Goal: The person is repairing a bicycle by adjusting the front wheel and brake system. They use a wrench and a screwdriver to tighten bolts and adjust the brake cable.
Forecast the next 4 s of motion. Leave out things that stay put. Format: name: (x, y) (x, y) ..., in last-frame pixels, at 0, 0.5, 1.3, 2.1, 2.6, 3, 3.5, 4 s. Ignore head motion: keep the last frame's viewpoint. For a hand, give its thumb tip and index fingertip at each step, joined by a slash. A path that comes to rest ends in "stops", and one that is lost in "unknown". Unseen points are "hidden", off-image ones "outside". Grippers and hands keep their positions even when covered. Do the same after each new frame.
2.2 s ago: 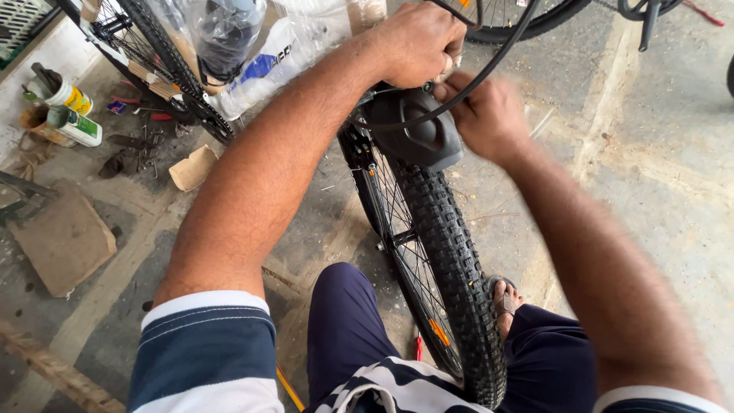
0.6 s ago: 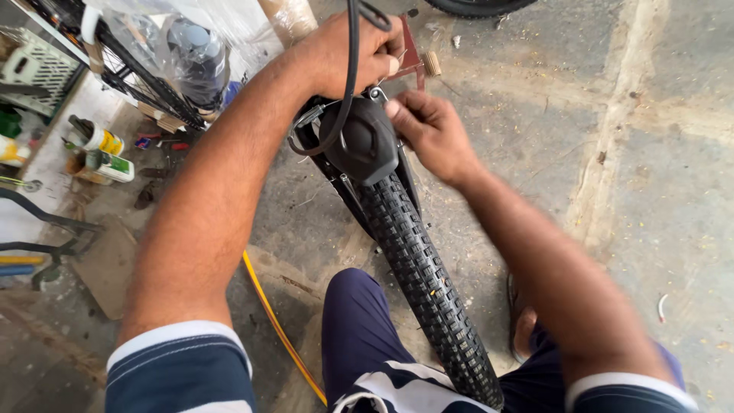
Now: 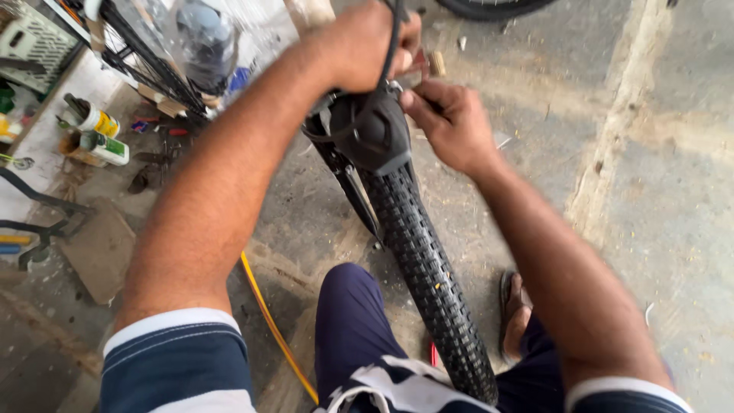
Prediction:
bicycle front wheel with black fork and mudguard: (417, 255) (417, 255) (417, 255) (417, 255) (425, 252) (401, 248) (402, 260) (396, 250)
silver socket wrench: (501, 145) (531, 19) (514, 38) (421, 145) (452, 170) (454, 245) (454, 228) (439, 129)
left hand: (402, 59)/(404, 54) (411, 75)/(400, 49) (416, 62)/(411, 48) (390, 88)/(391, 63) (290, 91)/(288, 88) (334, 184)/(344, 133) (458, 338)/(406, 234) (432, 346)/(391, 240)
right hand: (400, 92)/(408, 107) (396, 92)/(411, 82) (394, 80)/(420, 93) (402, 141)/(433, 117) (427, 148)/(435, 140) (404, 255)/(434, 168) (409, 214)/(433, 177) (442, 115)/(424, 133)

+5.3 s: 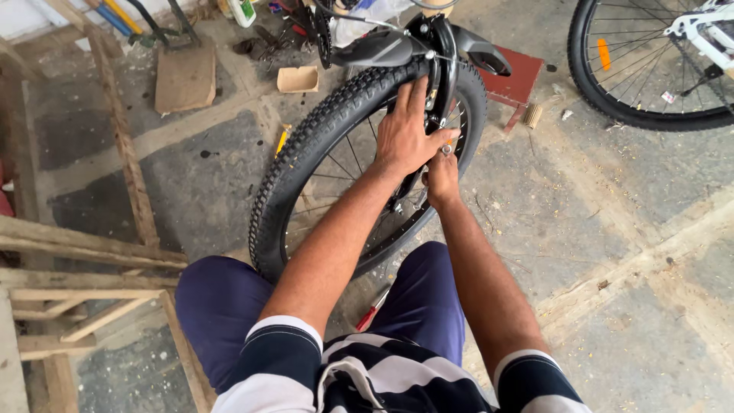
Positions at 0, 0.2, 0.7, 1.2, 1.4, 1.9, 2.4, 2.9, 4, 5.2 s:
bicycle front wheel with black fork and mudguard: (367, 172) (369, 171) (370, 172) (369, 173) (380, 170) (403, 187) (425, 198) (455, 196) (473, 157) (485, 162)
silver socket wrench: (445, 151) (451, 154) (449, 158) (441, 155) (440, 156) (464, 152) (465, 219) (607, 233) (487, 150) (509, 173)
left hand: (454, 137)/(420, 74) (461, 127)/(425, 70) (450, 83)/(433, 77) (417, 109)/(396, 83) (335, 155)/(290, 119) (416, 227)/(374, 173) (377, 138)/(379, 143) (434, 155)/(439, 119) (458, 171)/(458, 150) (465, 106)/(466, 87)
right hand: (438, 135)/(427, 145) (436, 138)/(426, 143) (443, 136)/(423, 147) (430, 140)/(419, 145) (429, 141)/(419, 148) (453, 135)/(446, 142) (418, 220)/(470, 154) (548, 230)/(593, 198) (459, 166)/(494, 99) (460, 130)/(482, 119)

